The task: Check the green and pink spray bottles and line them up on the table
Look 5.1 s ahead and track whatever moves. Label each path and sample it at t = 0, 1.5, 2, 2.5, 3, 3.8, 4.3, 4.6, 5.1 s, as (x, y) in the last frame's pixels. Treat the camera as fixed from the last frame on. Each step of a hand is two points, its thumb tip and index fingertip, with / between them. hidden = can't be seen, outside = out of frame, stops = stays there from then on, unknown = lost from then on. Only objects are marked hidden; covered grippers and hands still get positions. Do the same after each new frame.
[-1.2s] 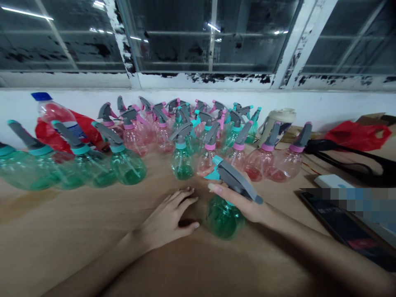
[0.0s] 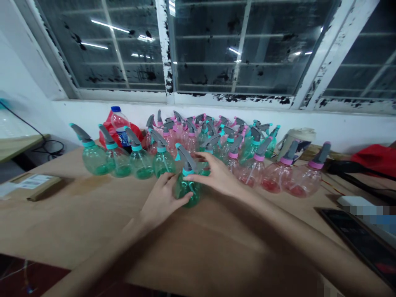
green spray bottle: (188, 181) (185, 160) stops
green spray bottle: (210, 148) (209, 155) (227, 193) (242, 195) (252, 197) (245, 180) (246, 179) stops
left hand: (190, 192)/(182, 175) (187, 166)/(179, 155) (222, 214)/(211, 178) (252, 215)/(232, 194) (259, 232)/(242, 186) (228, 220)/(227, 196) stops
right hand: (189, 178)/(193, 154) (199, 131)/(208, 145) (214, 172)/(223, 180) (265, 191)/(256, 159) (240, 179)/(236, 171) (235, 172)/(229, 167) (239, 168)/(235, 175) (237, 168)/(232, 165) (236, 169)/(231, 165)

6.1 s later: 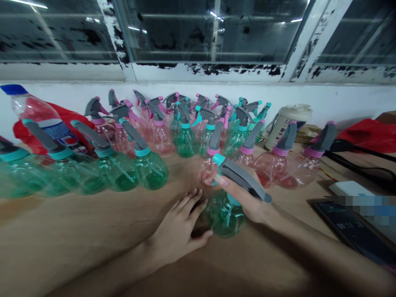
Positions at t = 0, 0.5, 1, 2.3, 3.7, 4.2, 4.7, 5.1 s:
right hand: (215, 179)/(212, 185) (212, 182)/(206, 174) (213, 181)/(206, 175) (213, 181)/(206, 171) (216, 178)/(211, 170) (215, 178)/(209, 168) (217, 177)/(212, 181) (219, 188)/(210, 166)

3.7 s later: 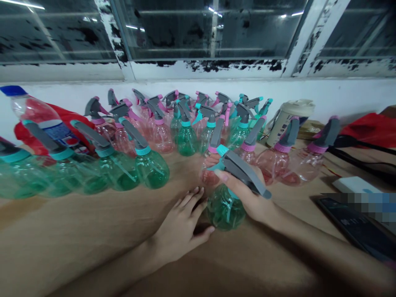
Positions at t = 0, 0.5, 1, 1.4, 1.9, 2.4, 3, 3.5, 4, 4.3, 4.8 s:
green spray bottle: (228, 199) (228, 199) (229, 200) (229, 201) (213, 213) (198, 222) (181, 191) (180, 168) (180, 164) (182, 160) (182, 160)
left hand: (212, 230)/(210, 202) (211, 230)/(209, 202) (211, 231)/(209, 203) (213, 236)/(208, 193) (215, 245)/(203, 195) (200, 246)/(189, 205) (172, 227)/(159, 192) (155, 229)/(152, 201) (160, 229)/(160, 202) (170, 227)/(170, 200) (199, 237)/(199, 208)
right hand: (217, 176)/(212, 167) (217, 175)/(210, 166) (218, 175)/(214, 178) (221, 185)/(212, 164) (201, 205)/(190, 176) (183, 240)/(189, 184) (177, 188)/(188, 175) (175, 165)/(188, 153) (175, 160)/(190, 148) (202, 182)/(206, 168) (204, 154)/(218, 150)

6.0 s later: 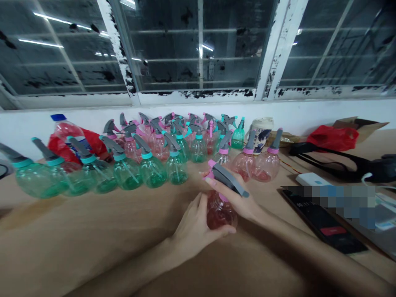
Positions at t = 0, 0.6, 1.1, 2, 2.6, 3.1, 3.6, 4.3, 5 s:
pink spray bottle: (221, 204) (205, 190) (204, 188) stops
left hand: (233, 230)/(217, 193) (203, 229)/(199, 191) (204, 231)/(202, 194) stops
right hand: (209, 182)/(206, 178) (197, 174)/(194, 172) (197, 174)/(198, 180) (195, 177)/(191, 172) (196, 174)/(194, 177) (196, 175)/(193, 170) (196, 177)/(193, 171) (196, 176)/(194, 176) (197, 175)/(197, 176)

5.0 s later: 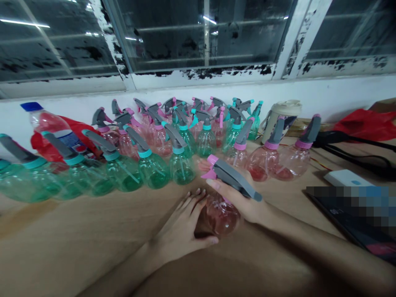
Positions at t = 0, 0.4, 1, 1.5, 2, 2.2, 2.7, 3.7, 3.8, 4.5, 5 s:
pink spray bottle: (223, 205) (223, 205) (223, 206) (223, 206) (223, 206) (224, 206) (223, 208) (222, 205) (221, 203) (210, 167) (208, 158)
left hand: (217, 241)/(213, 198) (217, 240)/(213, 196) (217, 241)/(213, 197) (217, 240)/(213, 198) (217, 240)/(213, 197) (217, 240)/(214, 197) (217, 240)/(213, 196) (220, 236)/(208, 195) (220, 234)/(206, 194) (208, 221)/(199, 192) (207, 220)/(199, 193)
right hand: (210, 183)/(210, 182) (211, 184)/(207, 180) (210, 185)/(205, 175) (210, 184)/(208, 181) (211, 184)/(208, 181) (211, 185)/(205, 178) (207, 183)/(208, 183) (216, 216)/(218, 189) (218, 219)/(224, 185) (209, 170)/(216, 153) (204, 162)/(214, 144)

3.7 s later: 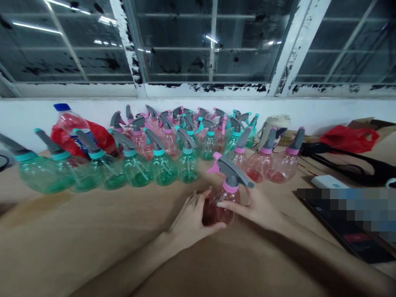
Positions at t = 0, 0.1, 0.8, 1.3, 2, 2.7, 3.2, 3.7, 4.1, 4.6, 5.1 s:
pink spray bottle: (225, 197) (224, 196) (215, 166) (212, 159) stops
pink spray bottle: (238, 157) (238, 157) (238, 157) (238, 157) (238, 157) (249, 193) (262, 200) (257, 193) (245, 181) (243, 178) (240, 180)
left hand: (222, 226)/(212, 191) (222, 225)/(210, 189) (211, 214)/(203, 189) (210, 214)/(203, 190) (207, 209)/(203, 188) (243, 214)/(231, 179) (259, 225)/(236, 193) (230, 227)/(222, 188) (225, 221)/(217, 190) (225, 221)/(218, 192) (225, 220)/(220, 195)
right hand: (220, 204)/(222, 183) (222, 207)/(227, 180) (213, 169)/(219, 154) (209, 162)/(217, 148) (239, 157)/(247, 149) (258, 202)/(243, 181) (251, 190)/(243, 167) (241, 167)/(237, 170) (232, 158)/(226, 162) (234, 156)/(227, 164) (234, 160)/(225, 160)

